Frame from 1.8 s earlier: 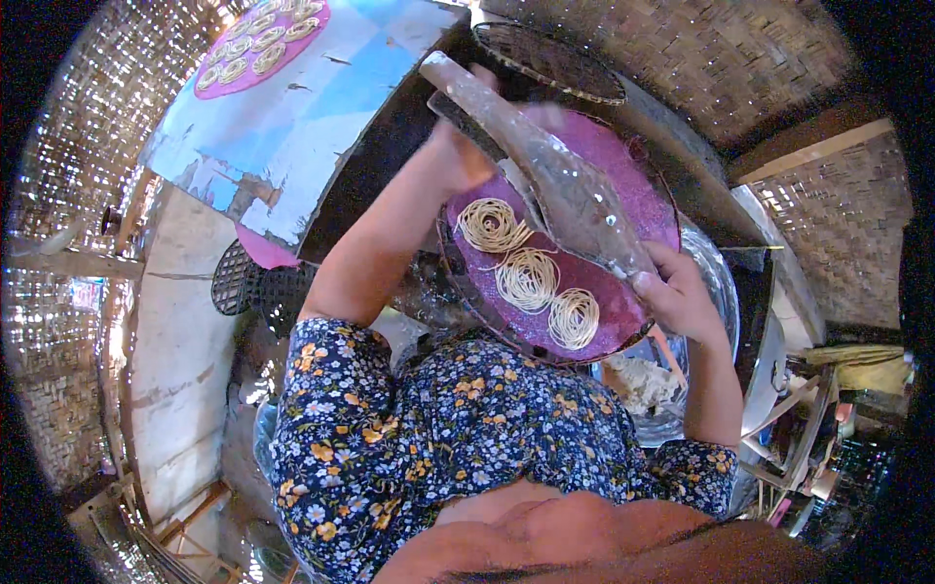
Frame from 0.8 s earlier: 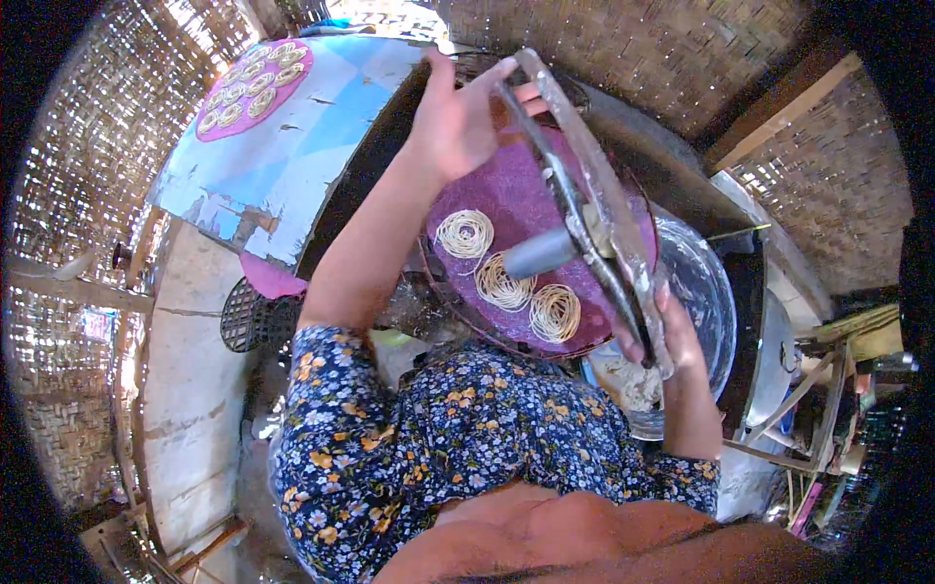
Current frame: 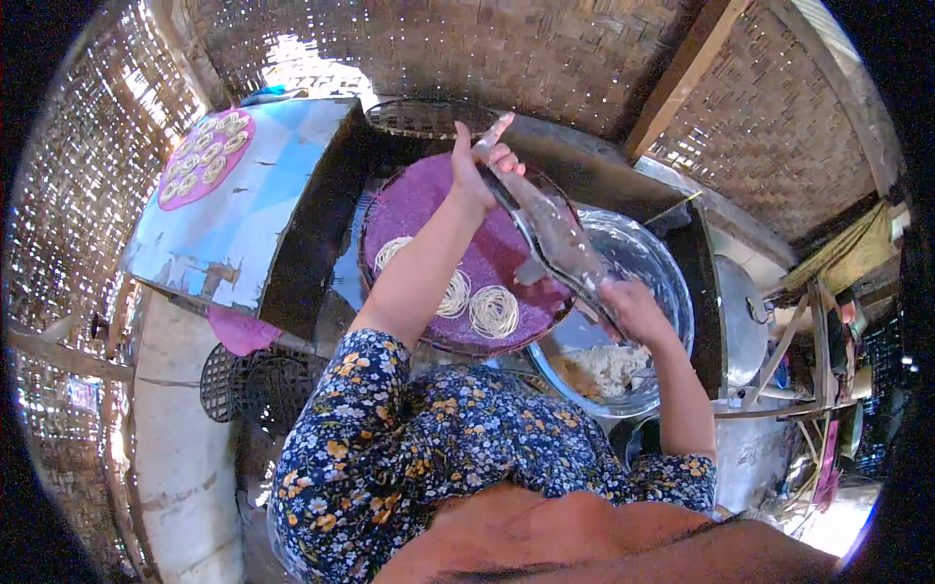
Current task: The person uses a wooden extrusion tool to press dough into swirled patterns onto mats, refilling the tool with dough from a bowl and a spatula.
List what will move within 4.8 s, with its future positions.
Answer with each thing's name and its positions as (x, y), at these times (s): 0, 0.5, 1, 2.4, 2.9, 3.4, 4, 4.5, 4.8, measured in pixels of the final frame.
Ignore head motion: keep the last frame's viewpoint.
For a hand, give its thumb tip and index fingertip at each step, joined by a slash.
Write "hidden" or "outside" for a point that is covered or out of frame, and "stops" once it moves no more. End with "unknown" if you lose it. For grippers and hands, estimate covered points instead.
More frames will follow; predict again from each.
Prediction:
wooden press handle with plunger: (555, 234) (579, 231) (578, 234) (628, 245) (450, 248) (284, 312) (295, 318) (314, 307) (601, 166)
wooden press handle with metal cylinder: (536, 255) (547, 240) (544, 237) (597, 246) (469, 292) (332, 342) (336, 329) (368, 334) (566, 251)
left hand: (456, 124)/(514, 117) (443, 88)/(517, 84) (427, 88)/(506, 82) (537, 287)/(544, 252) (473, 248)/(471, 223) (267, 276)/(301, 249) (276, 278)/(306, 253) (312, 279)/(321, 258) (541, 241)/(539, 213)
right hand: (606, 286)/(604, 313) (628, 295)/(621, 293) (625, 299)/(624, 284) (652, 317)/(645, 321) (569, 288)/(563, 271) (568, 312)/(564, 296) (581, 310)/(580, 299) (617, 377)/(616, 362) (631, 237)/(651, 181)

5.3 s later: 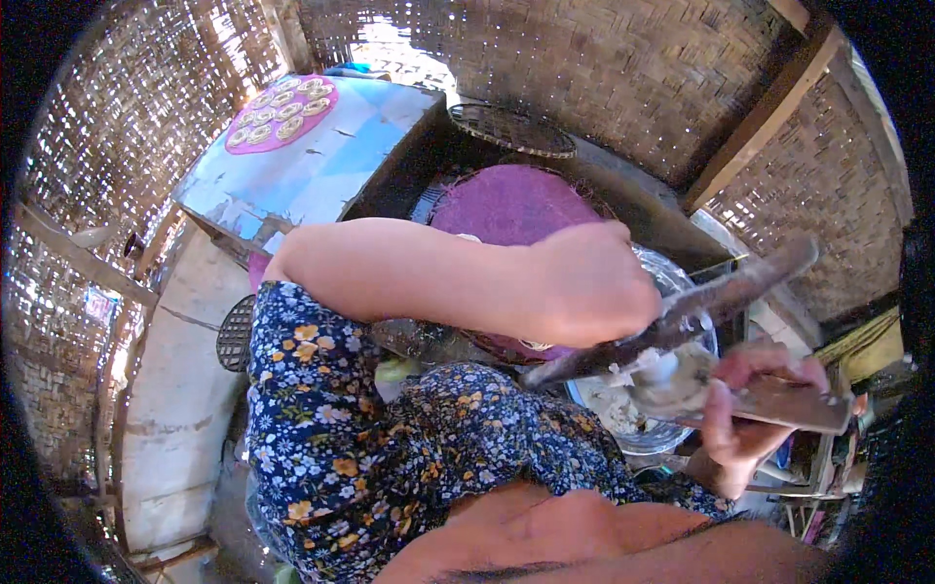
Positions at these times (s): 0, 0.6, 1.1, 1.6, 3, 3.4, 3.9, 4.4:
wooden press handle with plunger: (760, 401) (675, 289) (514, 256) (466, 275) (457, 322) (427, 324) (439, 313) (499, 307)
wooden press handle with metal cylinder: (675, 318) (551, 221) (386, 163) (319, 181) (507, 241) (475, 238) (496, 222) (573, 222)
wooden dough spatula: hidden hidden (647, 432) (627, 429) (644, 277) (659, 252) (662, 256) (676, 267)
left hand: (592, 318)/(610, 305) (588, 242)/(617, 195) (368, 164)/(420, 134) (298, 198)/(344, 162) (506, 248)/(502, 209) (473, 246)/(464, 212) (513, 239)/(510, 212) (586, 235)/(583, 208)
right hand: (731, 393)/(790, 360) (699, 360)/(709, 342) (669, 430)/(667, 433) (638, 425)/(638, 426) (602, 285)/(592, 268) (682, 285)/(698, 262) (680, 284)/(699, 271) (710, 302)/(716, 296)

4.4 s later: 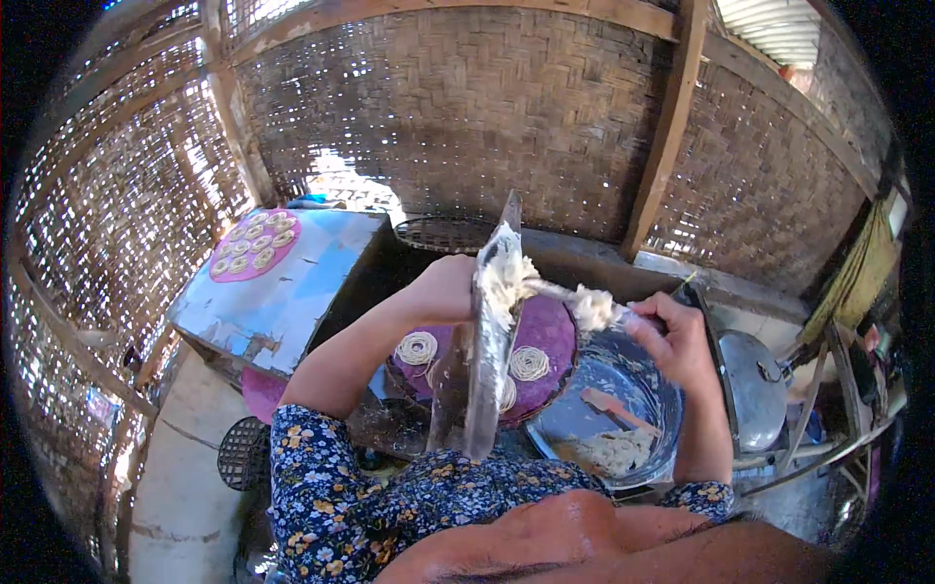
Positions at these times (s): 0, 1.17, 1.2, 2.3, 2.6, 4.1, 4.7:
wooden press handle with plunger: (450, 383) (645, 373) (655, 378) (621, 393) (604, 384) (541, 276) (373, 368)
wooden press handle with metal cylinder: (497, 299) (648, 311) (657, 318) (666, 348) (644, 325) (471, 327) (375, 351)
wooden dough spatula: (606, 310) (713, 327) (702, 329) (707, 371) (667, 406) hidden hidden
left hand: (507, 306)/(505, 286) (651, 316)/(661, 297) (659, 327)/(670, 307) (668, 362)/(672, 340) (648, 327)/(649, 312) (478, 356)/(486, 320) (396, 391)/(390, 354)
right hand: (633, 325)/(641, 318) (730, 367)/(733, 361) (715, 365)/(715, 359) (707, 383)/(719, 377) (673, 418)/(683, 410) (527, 379)/(561, 275) (490, 338)/(489, 325)

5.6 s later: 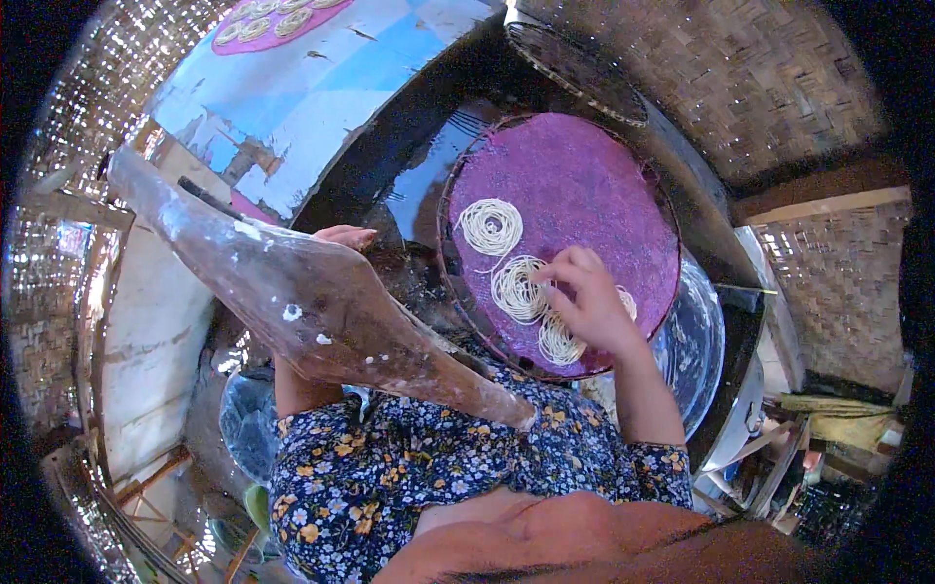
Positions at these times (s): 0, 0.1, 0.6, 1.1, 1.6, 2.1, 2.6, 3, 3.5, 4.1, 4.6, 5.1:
wooden press handle with plunger: (314, 304) (316, 302) (315, 304) (330, 302) (338, 303) (350, 306) (357, 305) (530, 183) (759, 307) (657, 257) (676, 253) (687, 244)
wooden press handle with metal cylinder: (241, 216) (234, 213) hidden hidden hidden hidden hidden (455, 231) (636, 325) (603, 262) (624, 259) (635, 243)
left hand: (355, 258)/(363, 227) (352, 253)/(363, 227) (300, 260)/(344, 235) (334, 266)/(363, 250) (342, 274)/(372, 255) (343, 269)/(374, 250) (354, 323)/(379, 251) (467, 283)/(475, 208) (717, 111)/(783, 35) (558, 51)/(605, 82) (550, 7)/(615, 50) outside/(588, 11)
right hand: (551, 293)/(545, 282) (527, 292)/(524, 280) (490, 270)/(496, 264) (500, 270)/(500, 261) (519, 246)/(517, 240) (532, 237)/(513, 223) (505, 231)/(483, 216) (577, 385)/(537, 303) (707, 406)/(656, 334) (666, 367)/(635, 328) (672, 395)/(654, 332) (674, 391)/(670, 328)

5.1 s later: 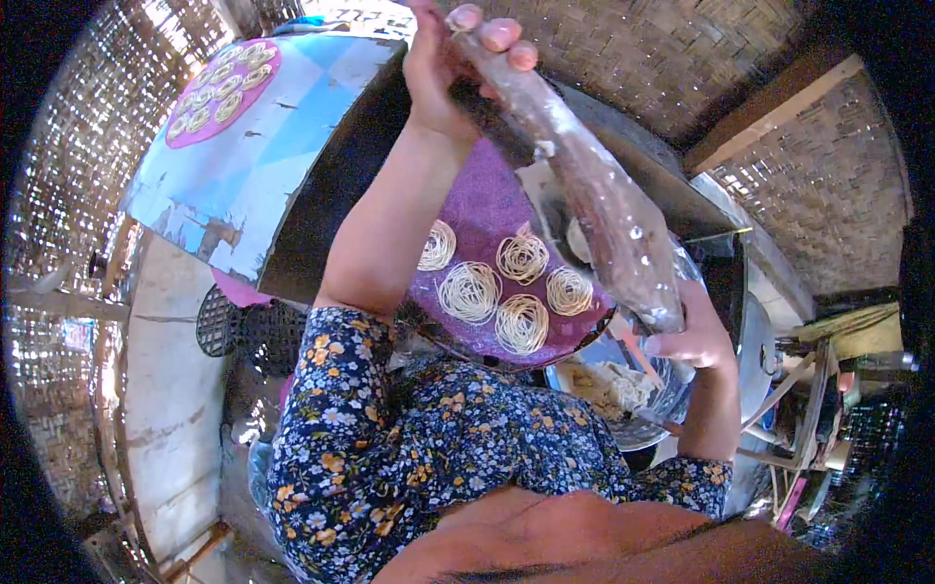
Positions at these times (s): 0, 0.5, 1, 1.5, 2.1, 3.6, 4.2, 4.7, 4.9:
wooden press handle with plunger: (606, 204) (619, 248) (625, 237) (634, 205) (534, 166) (558, 187) (563, 155) (561, 128) (510, 126)
wooden press handle with metal cylinder: (555, 219) (579, 266) (582, 232) (582, 216) (500, 183) (518, 197) (533, 170) (525, 149) (475, 151)
left hand: (403, 17)/(450, 32) (480, 74)/(550, 97) (567, 245)/(580, 240) (477, 75)/(535, 87) (397, 45)/(454, 28) (421, 53)/(462, 37) (525, 175)/(531, 181) (442, 82)/(455, 73) (328, 23)/outside
right hand: (649, 350)/(634, 293) (656, 391)/(641, 339) (645, 367)/(637, 319) (653, 338)/(622, 297) (582, 238)/(569, 244) (608, 280)/(604, 257) (605, 251)/(604, 243) (611, 222)/(591, 228) (587, 185)/(555, 226)

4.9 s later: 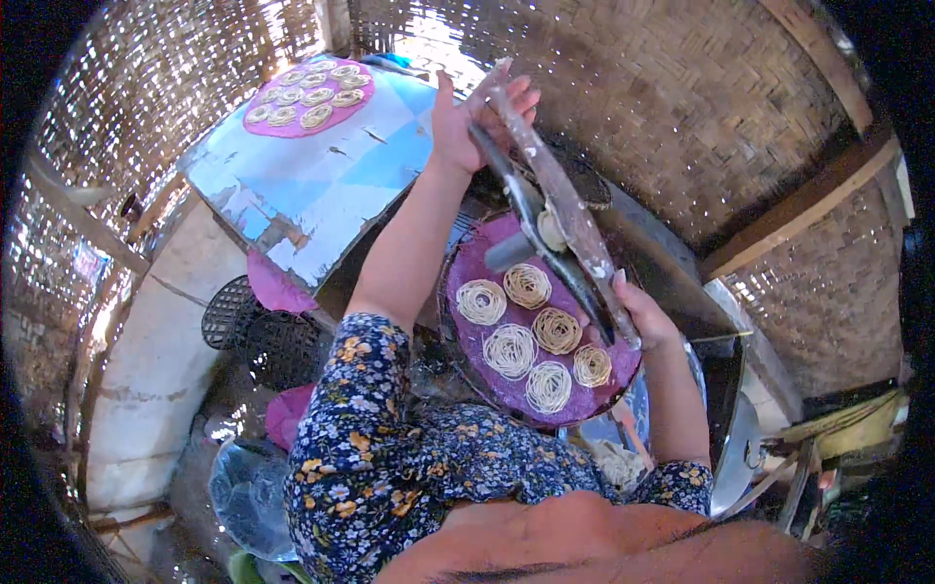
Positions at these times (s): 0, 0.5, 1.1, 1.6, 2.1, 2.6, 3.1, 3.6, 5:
wooden press handle with plunger: (567, 212) (518, 215) (536, 205) (522, 194) (536, 225) (561, 208) (596, 207) (697, 443) (534, 306)
wooden press handle with metal cylinder: (535, 226) (495, 232) (506, 221) (487, 201) (510, 237) (534, 213) (569, 223) (654, 389) (413, 232)
left hand: (436, 78)/(510, 70) (423, 104)/(456, 93) (405, 81)/(452, 63) (367, 65)/(428, 43) (495, 150)/(525, 163) (511, 234)/(515, 229) (564, 248)/(573, 211) (617, 393)/(626, 380) (410, 221)/(445, 187)
right hand: (618, 271)/(584, 303) (565, 261)/(557, 281) (589, 263)/(587, 265) (570, 254)/(569, 236) (582, 287)/(585, 289) (592, 275)/(596, 286) (624, 280)/(603, 289) (676, 435)/(711, 407) (646, 489)/(644, 493)

